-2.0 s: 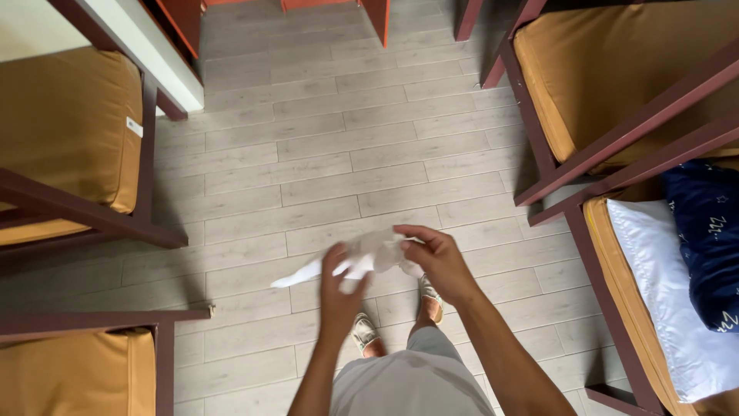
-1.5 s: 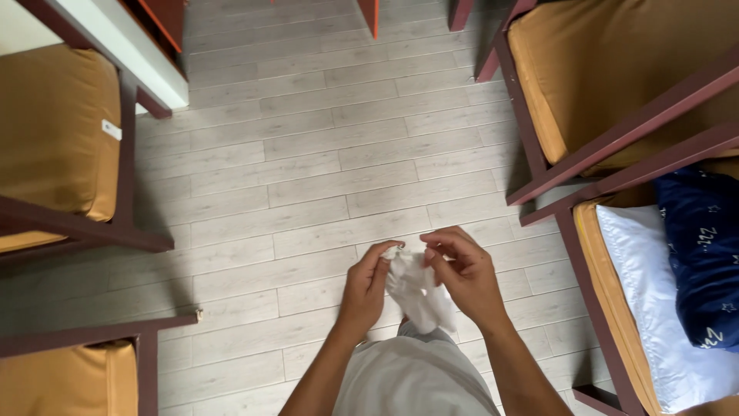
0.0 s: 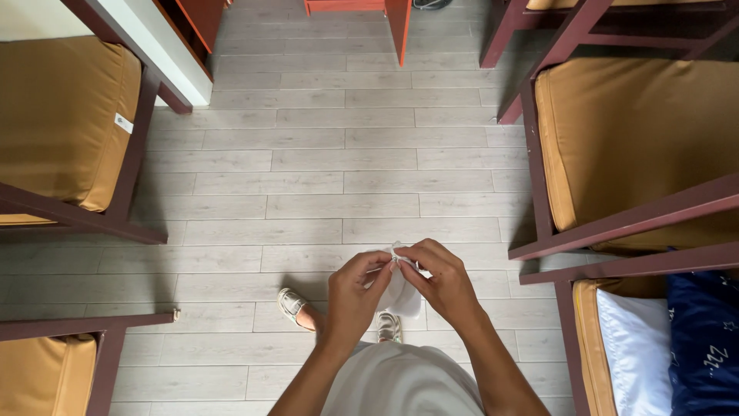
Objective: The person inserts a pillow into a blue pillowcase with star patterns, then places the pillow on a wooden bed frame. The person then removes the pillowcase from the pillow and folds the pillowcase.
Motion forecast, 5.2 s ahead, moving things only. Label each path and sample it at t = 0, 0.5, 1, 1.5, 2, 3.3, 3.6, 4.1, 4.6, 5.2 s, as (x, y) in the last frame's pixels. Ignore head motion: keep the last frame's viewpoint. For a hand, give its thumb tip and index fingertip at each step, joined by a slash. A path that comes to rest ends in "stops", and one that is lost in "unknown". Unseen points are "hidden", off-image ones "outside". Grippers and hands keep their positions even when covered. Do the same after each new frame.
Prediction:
white pillowcase: (398, 289) (401, 291) (395, 282) (389, 274) (392, 284) (370, 272) (369, 269) (408, 267) (390, 272) (370, 254)
left hand: (393, 266)/(392, 256) (392, 259)/(391, 261) (389, 256)/(389, 261) (363, 248)/(367, 256) (383, 274)/(382, 278) (349, 331)/(345, 326) (335, 290)/(329, 275) (361, 334)/(357, 327) (313, 280)/(308, 274) (288, 247)/(285, 244)
right hand: (401, 264)/(397, 249) (406, 262)/(398, 251) (399, 263)/(400, 252) (432, 250)/(435, 231) (403, 263)/(406, 256) (442, 196)/(441, 196) (445, 206)/(442, 205) (454, 201)/(452, 200) (445, 229)/(444, 223) (443, 229)/(442, 222)

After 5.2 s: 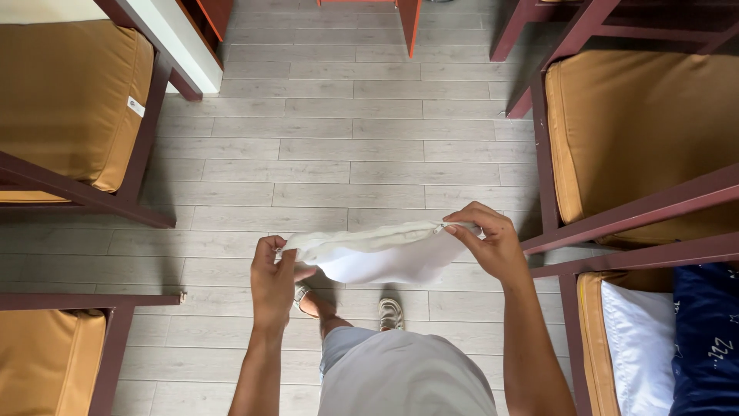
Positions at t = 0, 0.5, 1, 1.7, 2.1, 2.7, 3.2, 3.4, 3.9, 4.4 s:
white pillowcase: (375, 254) (373, 255) (360, 252) (370, 256) (415, 273) (403, 275) (390, 273) (389, 264) (374, 250) (377, 280)
left hand: (294, 249)/(290, 245) (284, 255)/(281, 257) (275, 251)/(272, 241) (296, 264)/(282, 274) (403, 263)/(395, 252) (380, 251)/(379, 256) (341, 252)/(343, 260) (326, 252)/(329, 259) (374, 264)/(370, 267) (349, 258)/(344, 261)
right hand: (447, 229)/(446, 221) (438, 231)/(437, 222) (437, 227)/(436, 219) (432, 235)/(428, 225) (418, 249)/(413, 238) (424, 258)/(418, 243) (443, 251)/(440, 243) (465, 239)/(462, 231) (381, 272)/(381, 255) (407, 254)/(407, 252)

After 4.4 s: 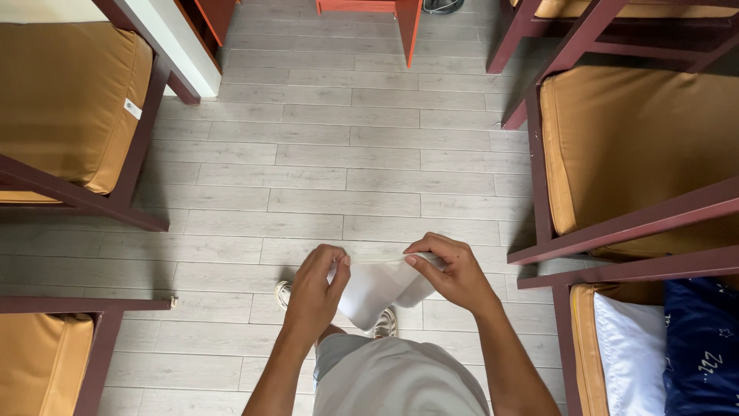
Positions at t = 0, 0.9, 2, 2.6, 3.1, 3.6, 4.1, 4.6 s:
white pillowcase: (376, 284) (387, 304) (401, 281) (397, 248) (355, 252) (384, 277) (348, 267) (320, 283)
left hand: (348, 261)/(343, 264) (362, 272)/(359, 271) (340, 270)/(339, 261) (230, 255)/(232, 255) (33, 302)/(81, 286) (384, 228)/(375, 202) (323, 230)/(327, 231) (275, 265)/(280, 259)
right hand: (407, 259)/(407, 257) (376, 283)/(372, 269) (466, 250)/(471, 242) (590, 192)/(585, 188) (668, 210)/(646, 204) (403, 198)/(400, 191) (388, 244)/(381, 242) (366, 227)/(359, 236)

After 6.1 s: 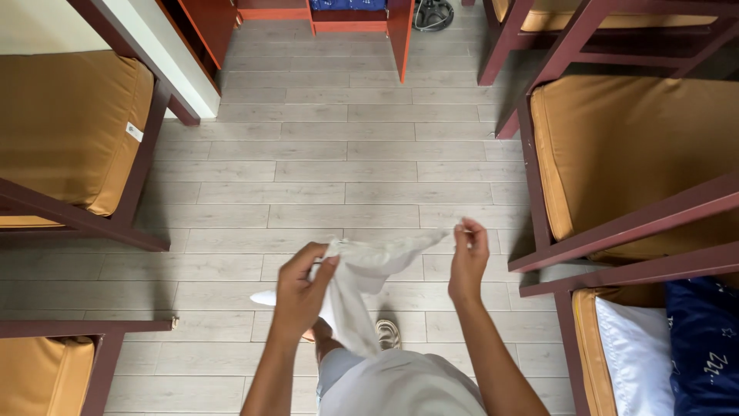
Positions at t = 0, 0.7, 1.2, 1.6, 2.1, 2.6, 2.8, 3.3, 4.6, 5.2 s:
white pillowcase: (352, 277) (378, 310) (387, 302) (389, 287) (378, 306) (337, 276) (343, 274) (362, 282) (356, 275) (299, 328)
left hand: (336, 258)/(340, 255) (379, 277)/(377, 269) (378, 291)/(382, 284) (379, 292)/(382, 276) (378, 286)/(380, 270) (290, 259)/(286, 253) (278, 257)/(275, 252) (281, 259)/(280, 254) (276, 263)/(272, 257) (374, 279)/(371, 266)
right hand: (457, 229)/(454, 224) (379, 279)/(374, 270) (397, 273)/(391, 253) (410, 264)/(391, 253) (393, 285)/(376, 261) (424, 275)/(413, 244) (431, 268)/(420, 249) (441, 275)/(431, 259) (462, 241)/(463, 229) (374, 296)/(370, 263)

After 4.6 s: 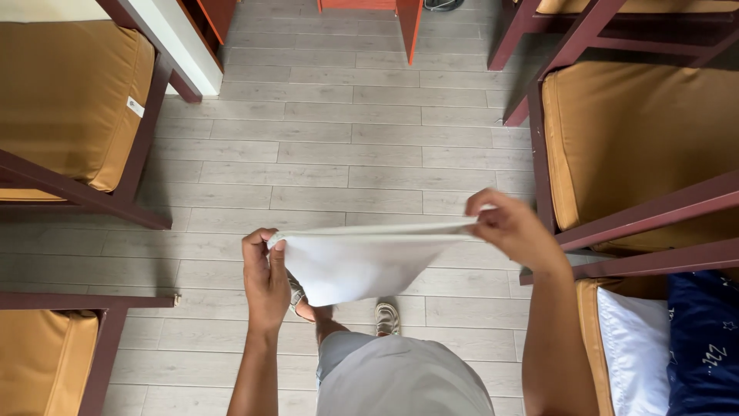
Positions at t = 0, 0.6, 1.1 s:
white pillowcase: (360, 259) (301, 307) (397, 282)
left hand: (280, 243)/(276, 237) (378, 264)/(377, 250) (379, 296)/(366, 276)
right hand: (470, 231)/(471, 219) (378, 280)/(375, 247) (441, 244)/(438, 234)

